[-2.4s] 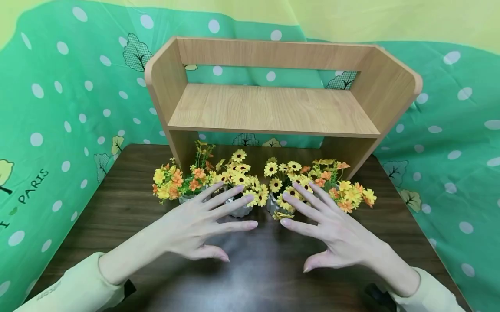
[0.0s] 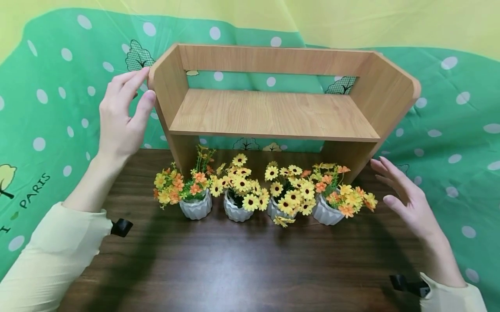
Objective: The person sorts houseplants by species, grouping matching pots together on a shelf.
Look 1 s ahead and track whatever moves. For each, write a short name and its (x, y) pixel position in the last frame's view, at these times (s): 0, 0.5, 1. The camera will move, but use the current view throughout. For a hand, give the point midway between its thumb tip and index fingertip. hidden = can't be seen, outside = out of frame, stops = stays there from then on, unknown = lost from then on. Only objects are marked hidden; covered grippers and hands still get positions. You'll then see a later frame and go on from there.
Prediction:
right hand: (391, 176) (380, 183) (367, 200)

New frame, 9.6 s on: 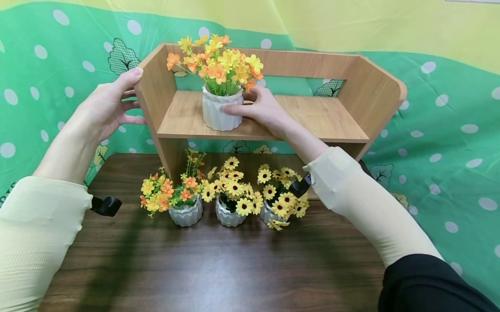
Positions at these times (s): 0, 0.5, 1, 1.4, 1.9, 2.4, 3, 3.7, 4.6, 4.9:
right hand: (234, 99) (261, 98) (285, 122) (278, 138) (245, 166) (212, 201) (201, 218) (199, 213) (188, 209) (187, 209)

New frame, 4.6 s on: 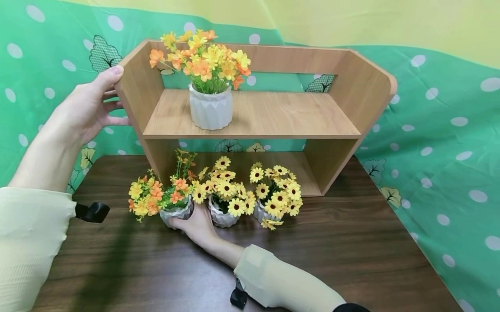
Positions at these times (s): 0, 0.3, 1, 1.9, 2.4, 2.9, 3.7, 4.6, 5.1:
white pot of orange and yellow flowers with a tall sprig: (170, 198) (170, 198) (170, 200) (157, 214) (152, 209) (183, 189) (292, 136) (323, 87) (316, 84)
right hand: (178, 211) (178, 212) (180, 210) (173, 223) (170, 220) (207, 198) (299, 150) (332, 103) (330, 91)

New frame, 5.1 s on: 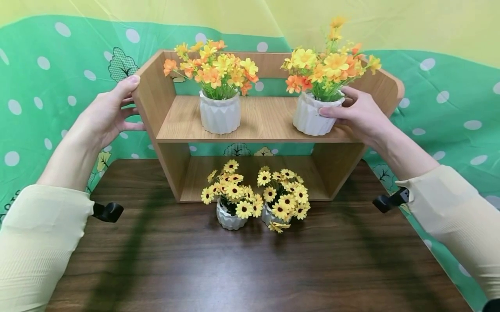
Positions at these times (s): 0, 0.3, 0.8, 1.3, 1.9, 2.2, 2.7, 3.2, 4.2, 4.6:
right hand: (337, 96) (333, 95) (329, 95) (329, 96) (326, 99) (326, 100) (327, 99) (343, 101) (372, 119) (353, 140)

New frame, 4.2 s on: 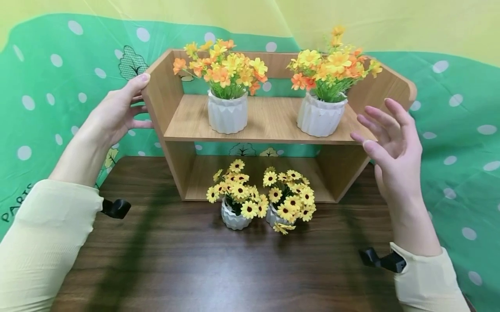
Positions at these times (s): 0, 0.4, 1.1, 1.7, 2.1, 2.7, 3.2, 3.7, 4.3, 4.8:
right hand: (384, 121) (363, 143) (321, 167) (279, 202) (269, 216) (264, 232) (258, 241) (254, 251) (260, 235) (260, 218)

